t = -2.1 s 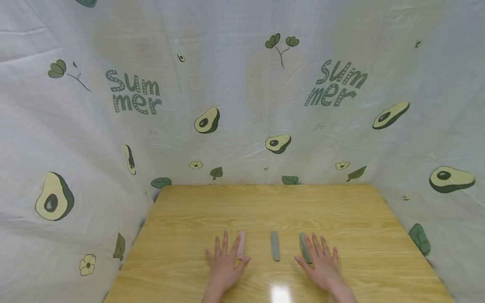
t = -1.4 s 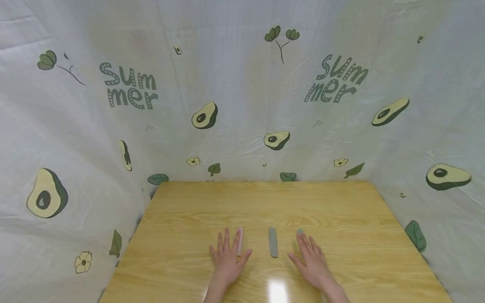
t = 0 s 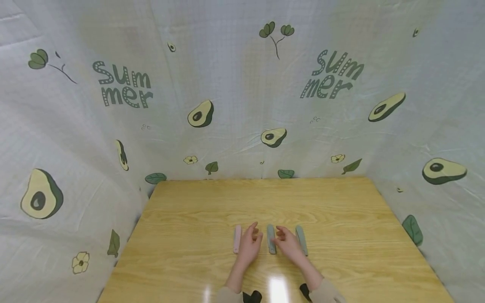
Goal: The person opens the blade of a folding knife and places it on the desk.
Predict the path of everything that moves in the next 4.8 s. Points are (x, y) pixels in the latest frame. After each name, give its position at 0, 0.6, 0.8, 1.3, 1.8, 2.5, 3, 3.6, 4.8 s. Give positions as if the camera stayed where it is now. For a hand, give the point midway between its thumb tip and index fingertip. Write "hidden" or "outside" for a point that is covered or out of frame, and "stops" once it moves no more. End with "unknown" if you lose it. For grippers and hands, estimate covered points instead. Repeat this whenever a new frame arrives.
right hand: (277, 236) (275, 237) (275, 237) (276, 236) (273, 233) (273, 230) (274, 230) (276, 229) (292, 227)

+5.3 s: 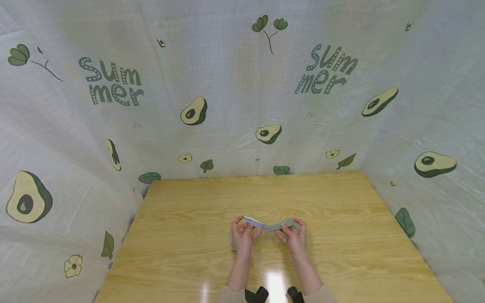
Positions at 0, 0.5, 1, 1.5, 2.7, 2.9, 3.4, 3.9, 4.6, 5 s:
green folding knife: (269, 228) (269, 226) (269, 226) (269, 225) (263, 220) stops

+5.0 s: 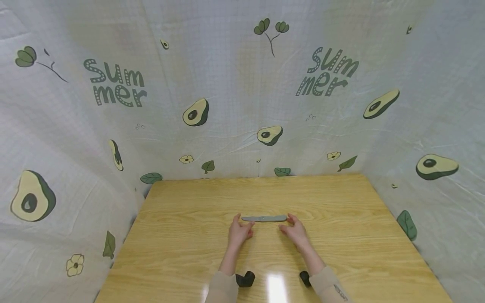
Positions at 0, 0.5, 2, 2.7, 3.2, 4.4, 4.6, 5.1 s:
left hand: (247, 221) (242, 223) (223, 240) (229, 242) (230, 242) (233, 241) stops
right hand: (287, 223) (281, 224) (239, 239) (238, 238) (238, 238) (237, 232) (236, 233) (237, 236)

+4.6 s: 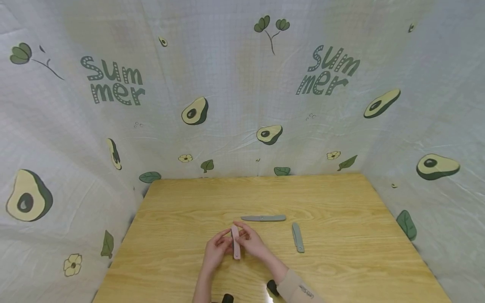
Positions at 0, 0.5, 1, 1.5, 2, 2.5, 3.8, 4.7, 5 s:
pink folding knife: (236, 242) (237, 244) (237, 246) (238, 246) (238, 246) (239, 245) (242, 249) (244, 243) (245, 238)
right hand: (235, 233) (236, 236) (236, 237) (238, 238) (240, 237) (241, 236) (253, 233) (260, 229) (264, 228)

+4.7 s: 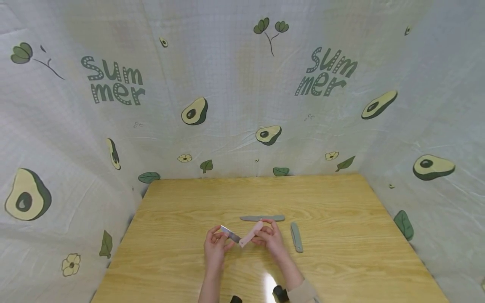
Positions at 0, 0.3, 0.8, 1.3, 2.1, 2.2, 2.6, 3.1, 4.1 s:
pink folding knife: (243, 242) (244, 237) (244, 233) (244, 231) (245, 230) (246, 230) (245, 230) (247, 228) (254, 227)
right hand: (259, 229) (263, 227) (264, 226) (266, 227) (268, 228) (268, 228) (268, 228) (271, 226) (279, 227)

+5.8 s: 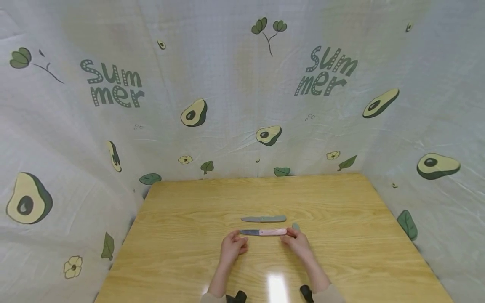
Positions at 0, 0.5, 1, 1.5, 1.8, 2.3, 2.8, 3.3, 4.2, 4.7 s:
left hand: (243, 238) (243, 238) (244, 238) (247, 233) (263, 232) (284, 233) (294, 235) (298, 236) (296, 234) (290, 232)
right hand: (287, 236) (286, 238) (287, 239) (297, 231) (305, 229) (311, 230) (310, 231) (308, 232) (303, 233) (296, 229)

